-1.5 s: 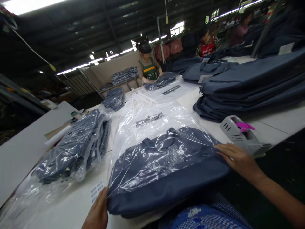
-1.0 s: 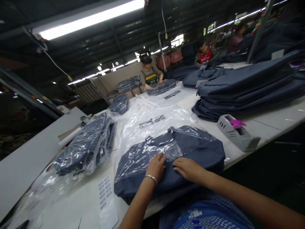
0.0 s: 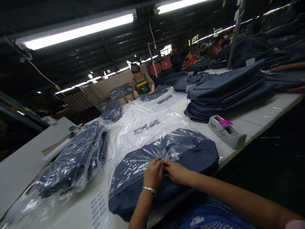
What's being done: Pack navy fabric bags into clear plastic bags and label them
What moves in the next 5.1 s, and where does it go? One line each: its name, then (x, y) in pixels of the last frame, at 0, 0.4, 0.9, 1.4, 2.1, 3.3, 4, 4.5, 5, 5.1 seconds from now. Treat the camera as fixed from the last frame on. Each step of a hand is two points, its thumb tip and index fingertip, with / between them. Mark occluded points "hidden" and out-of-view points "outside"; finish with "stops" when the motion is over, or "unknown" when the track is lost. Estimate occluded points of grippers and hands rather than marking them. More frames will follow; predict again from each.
navy fabric bag: (163, 169) (162, 170) (162, 168) (163, 171) (159, 166) (149, 146) (153, 147) (152, 147) (152, 151) (154, 152)
clear plastic bag: (153, 145) (155, 147) (156, 150) (157, 154) (154, 153) (143, 138) (149, 140) (149, 140) (152, 144) (154, 148)
left hand: (161, 165)/(164, 162) (163, 170)/(166, 169) (171, 172)/(171, 162) (180, 187)/(175, 172) (164, 183)/(167, 164) (147, 146)/(145, 141) (150, 159)/(148, 148) (150, 155)/(147, 146) (152, 160)/(150, 148) (154, 162)/(153, 149)
right hand: (166, 176)/(160, 167) (185, 155)/(176, 146) (193, 165)/(186, 161) (198, 184)/(198, 193) (185, 180)/(179, 170) (172, 133)/(170, 135) (184, 137)/(185, 134) (183, 140)/(191, 132) (197, 138)/(194, 134) (203, 151)/(202, 145)

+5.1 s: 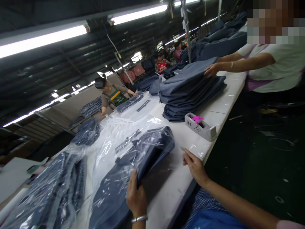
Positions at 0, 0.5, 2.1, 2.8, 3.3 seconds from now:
navy fabric bag: (133, 175) (141, 170) (134, 177) (139, 169) (141, 165)
clear plastic bag: (133, 170) (142, 166) (135, 176) (138, 171) (143, 170)
left hand: (138, 185)/(134, 170) (151, 196)/(149, 178) (141, 204)/(134, 190) unknown
right hand: (183, 156)/(182, 149) (148, 185)/(147, 189) (167, 177)/(167, 175) (196, 149)/(192, 145) (200, 156)/(201, 148)

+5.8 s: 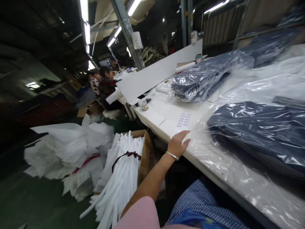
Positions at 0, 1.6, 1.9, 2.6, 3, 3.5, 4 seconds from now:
clear plastic bag: (260, 146) (260, 146) (269, 154) (282, 153) (303, 161) (280, 152) (272, 160)

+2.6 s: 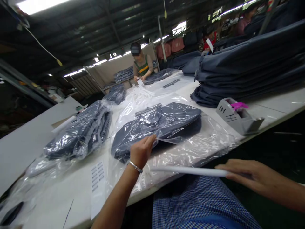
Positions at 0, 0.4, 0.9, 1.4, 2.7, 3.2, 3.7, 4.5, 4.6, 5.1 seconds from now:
clear plastic bag: (160, 135) (163, 133) (156, 137) (160, 142) (156, 141) (166, 120) (166, 120) (151, 137) (152, 136) (155, 132)
white foam tube: (222, 173) (181, 160) (165, 138) (159, 138) (159, 138) hidden hidden hidden hidden hidden
left hand: (154, 141)/(156, 137) (149, 126)/(147, 125) (157, 144)/(158, 142) (166, 163)/(168, 161) (167, 161)/(170, 158) unknown
right hand: (225, 176)/(220, 168) (161, 161)/(159, 160) (160, 142)/(159, 143) (173, 167)/(168, 168) unknown

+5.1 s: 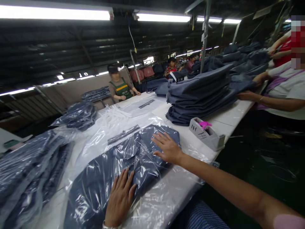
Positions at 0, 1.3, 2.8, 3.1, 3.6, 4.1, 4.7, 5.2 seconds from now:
clear plastic bag: (130, 181) (130, 181) (133, 189) (129, 192) (130, 184) (128, 194) (123, 197) (114, 185)
left hand: (134, 187)/(134, 172) (116, 217)/(113, 196) unknown
right hand: (156, 154)/(154, 140) (167, 166)/(159, 153) (184, 180)/(179, 179) (178, 195)/(168, 186) (188, 172)/(181, 165) (176, 207)/(174, 207) (173, 197)/(169, 193) (159, 174)/(155, 176)

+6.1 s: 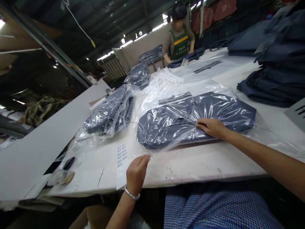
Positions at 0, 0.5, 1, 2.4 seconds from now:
left hand: (148, 161)/(151, 156) (143, 138)/(142, 138) (132, 141)/(132, 136) (146, 139)/(146, 135)

